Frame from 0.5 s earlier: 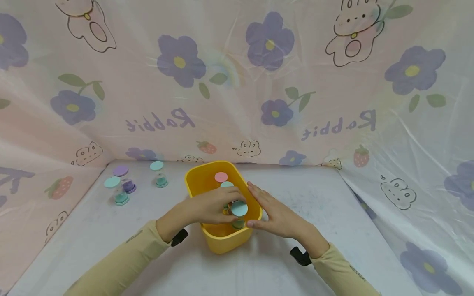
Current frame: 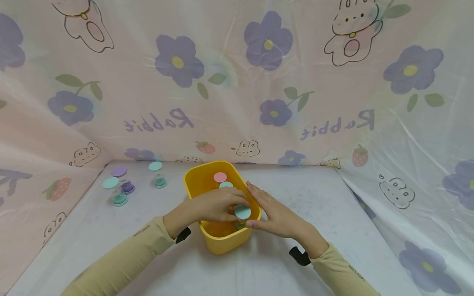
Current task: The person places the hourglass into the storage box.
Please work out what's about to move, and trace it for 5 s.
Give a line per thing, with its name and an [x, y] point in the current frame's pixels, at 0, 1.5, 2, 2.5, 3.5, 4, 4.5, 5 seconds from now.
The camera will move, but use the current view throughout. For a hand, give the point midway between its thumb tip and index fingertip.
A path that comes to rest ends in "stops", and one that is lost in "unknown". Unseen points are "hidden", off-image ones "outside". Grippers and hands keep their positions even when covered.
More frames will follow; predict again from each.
left hand: [247, 217] [243, 213] [220, 189] [179, 172] [116, 175] [111, 180] stops

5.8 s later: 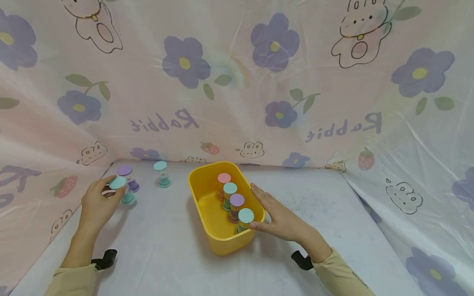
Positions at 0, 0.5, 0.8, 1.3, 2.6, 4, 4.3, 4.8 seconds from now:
teal hourglass: [124, 192] [133, 186] [143, 181] [165, 179] [208, 181] [210, 189] stops
left hand: [119, 183] [128, 178] [140, 174] [164, 171] [212, 175] [213, 185] stops

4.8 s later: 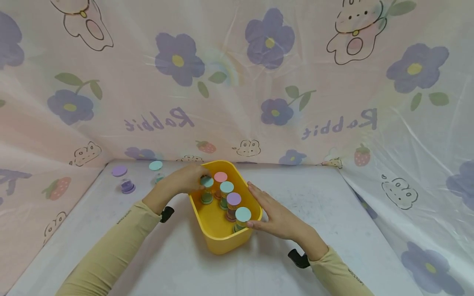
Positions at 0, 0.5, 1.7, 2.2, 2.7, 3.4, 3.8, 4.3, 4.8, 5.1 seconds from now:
left hand: [209, 185] [210, 184] [162, 161] [128, 163] [117, 167] [120, 170] [120, 171] [119, 174] [121, 173] [122, 168]

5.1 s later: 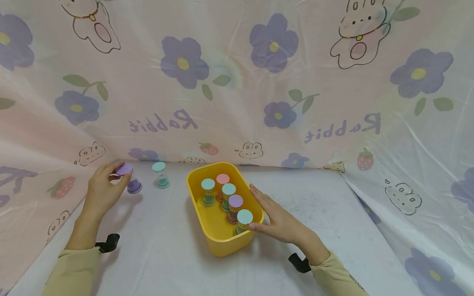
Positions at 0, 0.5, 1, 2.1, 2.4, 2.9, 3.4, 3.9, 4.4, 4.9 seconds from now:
purple hourglass: [130, 178] [136, 172] [150, 170] [198, 177] [207, 186] [212, 195] [214, 201] stops
left hand: [126, 169] [132, 162] [147, 159] [201, 169] [211, 178] [217, 189] [217, 197] stops

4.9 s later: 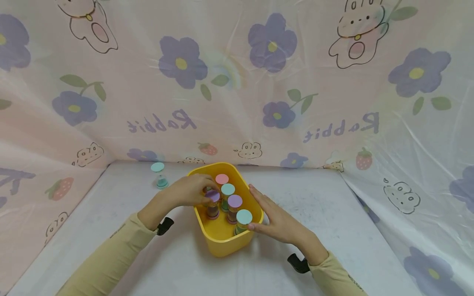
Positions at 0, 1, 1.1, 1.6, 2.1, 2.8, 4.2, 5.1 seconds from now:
left hand: [217, 199] [183, 162] [178, 161] [162, 162] [159, 166] [158, 167] [158, 168] [161, 162]

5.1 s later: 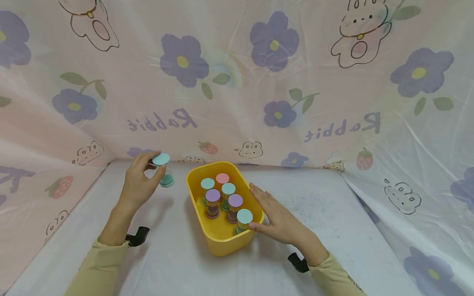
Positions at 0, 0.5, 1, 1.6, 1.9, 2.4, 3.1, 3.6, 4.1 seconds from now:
teal hourglass: [164, 169] [172, 168] [193, 178] [214, 198] [218, 203] [220, 212] [220, 216] stops
left hand: [162, 161] [172, 158] [195, 169] [220, 190] [225, 196] [225, 207] [224, 213] stops

